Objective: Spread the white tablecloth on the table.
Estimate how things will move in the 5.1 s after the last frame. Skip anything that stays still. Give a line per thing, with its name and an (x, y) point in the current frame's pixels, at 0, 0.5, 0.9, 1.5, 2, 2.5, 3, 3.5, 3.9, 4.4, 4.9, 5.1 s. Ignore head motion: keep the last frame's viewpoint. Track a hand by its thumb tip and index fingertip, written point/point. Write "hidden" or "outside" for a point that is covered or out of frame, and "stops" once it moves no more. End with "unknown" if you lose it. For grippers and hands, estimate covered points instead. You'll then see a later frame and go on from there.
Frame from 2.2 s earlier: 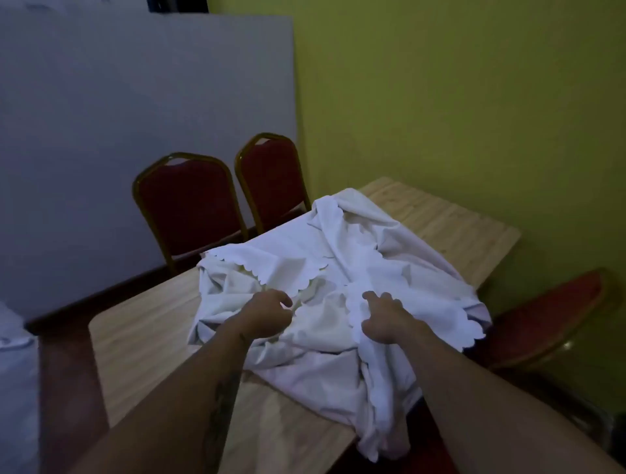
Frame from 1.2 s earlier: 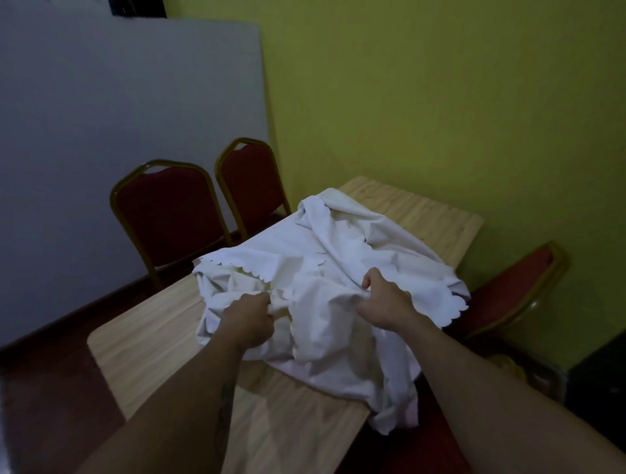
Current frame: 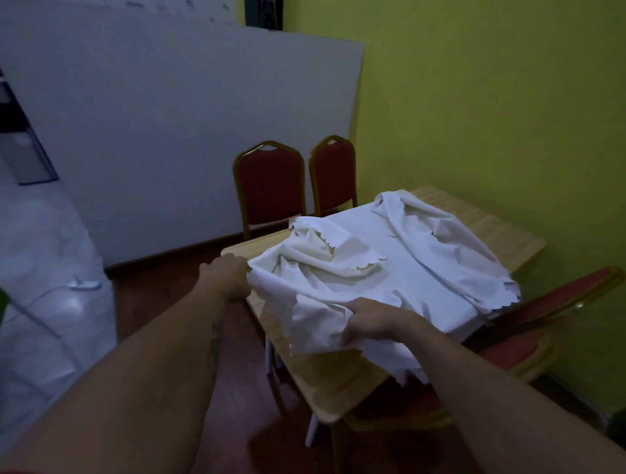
white scalloped tablecloth: (386, 274) (390, 289) (390, 262) (376, 272) (383, 267) (374, 256) (361, 251) (338, 251) (329, 254) (355, 277) stops
left hand: (246, 288)/(244, 273) (257, 293)/(259, 283) (286, 266)/(292, 261) (324, 264)/(327, 260) (320, 252)/(322, 254) (281, 232)/(287, 238) (267, 195)/(265, 196) (173, 163)/(177, 158) (146, 172)/(147, 169) (201, 212)/(209, 209) (242, 271)/(242, 265) (262, 261)/(257, 262)
right hand: (337, 340)/(334, 326) (349, 318)/(346, 317) (360, 290)/(354, 285) (346, 277)/(349, 272) (360, 253)/(359, 265) (322, 232)/(316, 226) (278, 211)/(271, 203) (212, 187)/(211, 193) (213, 207)/(213, 206) (258, 247)/(258, 246) (288, 311)/(294, 306) (311, 311)/(316, 304)

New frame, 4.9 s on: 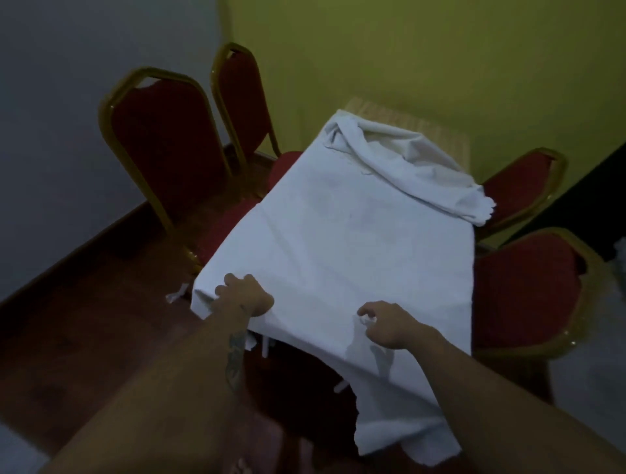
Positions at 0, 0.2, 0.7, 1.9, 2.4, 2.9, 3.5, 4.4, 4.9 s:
white scalloped tablecloth: (357, 244) (357, 244) (357, 244) (357, 244) (357, 244) (380, 240) (395, 224) (385, 183) (395, 178)
left hand: (265, 299)/(249, 287) (295, 278)/(289, 282) (522, 241)/(521, 236) (525, 198)/(501, 187) (495, 210)/(475, 194) (498, 148)/(491, 155) (500, 136)/(504, 132) (457, 117)/(445, 114) (473, 97)/(475, 96)
right hand: (371, 328)/(360, 313) (404, 317)/(391, 302) outside/(599, 264) (595, 182)/(587, 174) (562, 158)/(552, 158) (516, 146)/(512, 151) (487, 126)/(492, 126) (494, 93)/(501, 95) (485, 102)/(474, 103)

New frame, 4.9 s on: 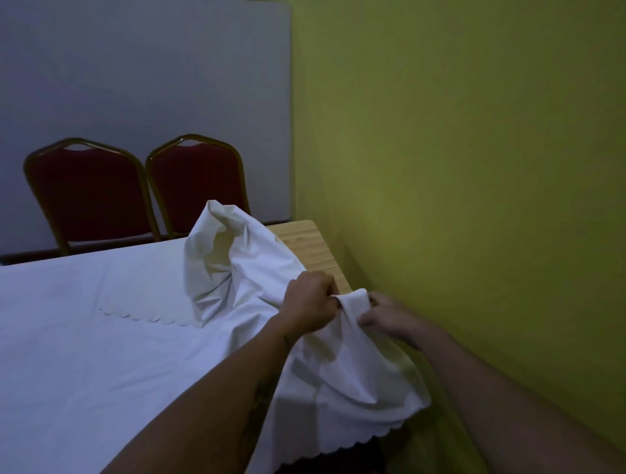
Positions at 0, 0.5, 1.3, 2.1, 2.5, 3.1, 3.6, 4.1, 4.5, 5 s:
white scalloped tablecloth: (161, 342) (194, 342) (192, 345) (145, 345) (151, 330) (170, 319) (158, 332) (131, 349) (133, 344) (132, 300)
left hand: (333, 297)/(335, 298) (322, 295)/(322, 280) (340, 317)/(344, 305) (228, 267)/(213, 262) (220, 250)/(195, 261) (301, 216)/(302, 222) (245, 251)/(248, 248) (209, 297)/(194, 311) (212, 309)/(193, 316) (220, 199)/(218, 201)
right hand: (357, 323)/(353, 311) (415, 309)/(407, 305) (400, 305)/(401, 299) (313, 300)/(316, 289) (330, 265)/(327, 266) (293, 241)/(293, 232) (276, 243)/(278, 237) (275, 242)/(275, 244) (280, 245)/(284, 252) (305, 234)/(316, 233)

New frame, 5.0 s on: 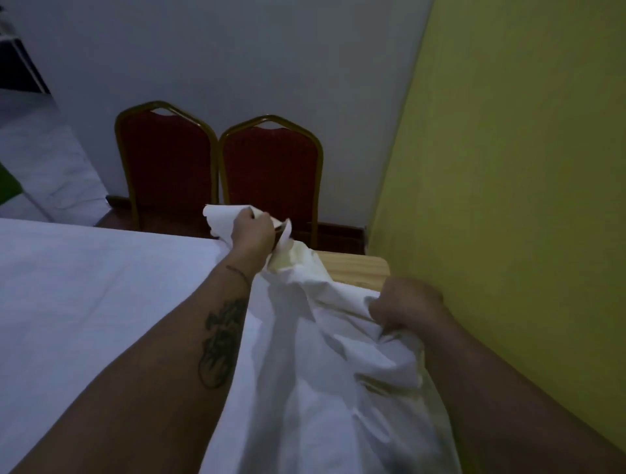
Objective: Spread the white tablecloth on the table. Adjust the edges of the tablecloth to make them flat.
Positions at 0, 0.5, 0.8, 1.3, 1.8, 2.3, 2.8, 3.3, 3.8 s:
white scalloped tablecloth: (127, 313) (193, 259) (209, 262) (240, 285) (249, 297) (225, 308) (193, 345) (179, 392) (213, 415)
left hand: (263, 212)/(263, 213) (358, 158)/(359, 156) (357, 216)/(357, 210) (343, 287)/(349, 263) (349, 289)/(358, 266) (338, 303)/(337, 280) (308, 349)/(313, 320) outside/(322, 440) outside
right hand: (367, 299)/(387, 297) (376, 232)/(377, 224) (420, 192)/(434, 181) (395, 250)/(399, 244) (393, 292)/(403, 295) (399, 292)/(403, 292) (401, 350)/(401, 367) outside outside

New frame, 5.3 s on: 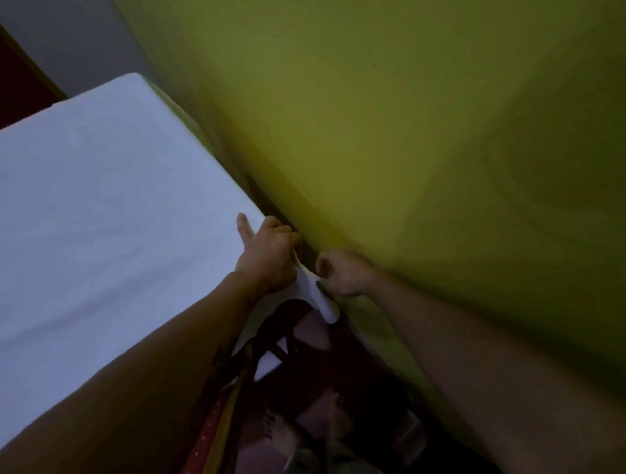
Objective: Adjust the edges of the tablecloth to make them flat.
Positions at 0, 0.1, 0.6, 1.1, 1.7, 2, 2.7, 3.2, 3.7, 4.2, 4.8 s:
white scalloped tablecloth: (103, 239) (101, 240) (99, 243) (99, 242) (112, 231) (115, 227) (106, 233) (108, 240) (51, 259) stops
left hand: (283, 259)/(294, 258) (282, 259)/(293, 257) (297, 256)/(298, 254) (302, 255)/(305, 252) (301, 256)/(305, 253) (301, 254)/(305, 253) (301, 258)/(305, 255) (307, 256)/(314, 261) (151, 179)/(178, 174) (57, 121)/(78, 116) (132, 83)/(116, 62)
right hand: (320, 280)/(318, 274) (316, 285)/(312, 283) (308, 280)/(323, 279) (324, 276)/(328, 268) (335, 291)/(348, 285) (361, 321)/(365, 316) (342, 304)/(347, 302) (350, 310)/(358, 299) (277, 193)/(274, 182) (173, 85)/(175, 85) (151, 76)/(145, 81)

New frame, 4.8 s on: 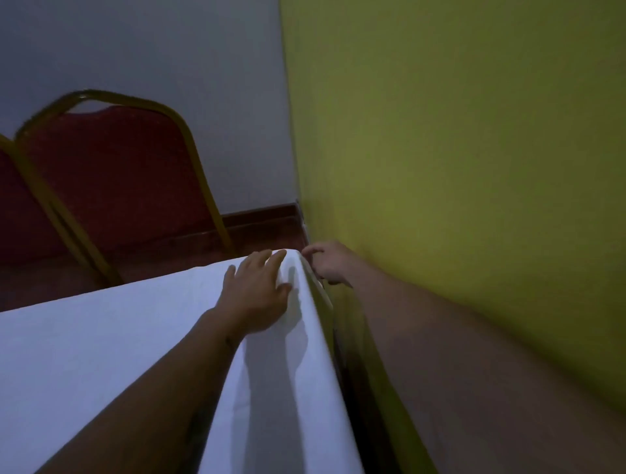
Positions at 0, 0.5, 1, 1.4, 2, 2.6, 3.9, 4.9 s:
white scalloped tablecloth: (137, 357) (146, 345) (171, 339) (172, 345) (168, 346) (166, 346) (60, 383) (60, 383)
left hand: (290, 282)/(282, 247) (297, 263)/(279, 253) (305, 257)/(301, 260) (290, 247)/(298, 245) (267, 241)/(277, 237) (296, 242)/(299, 244) (169, 305)/(183, 288) unknown
right hand: (312, 264)/(302, 261) (301, 279)/(293, 282) (323, 284)/(324, 280) (325, 280)/(329, 276) (341, 326)/(341, 329) (322, 267)/(323, 264) (316, 266)/(333, 274) unknown

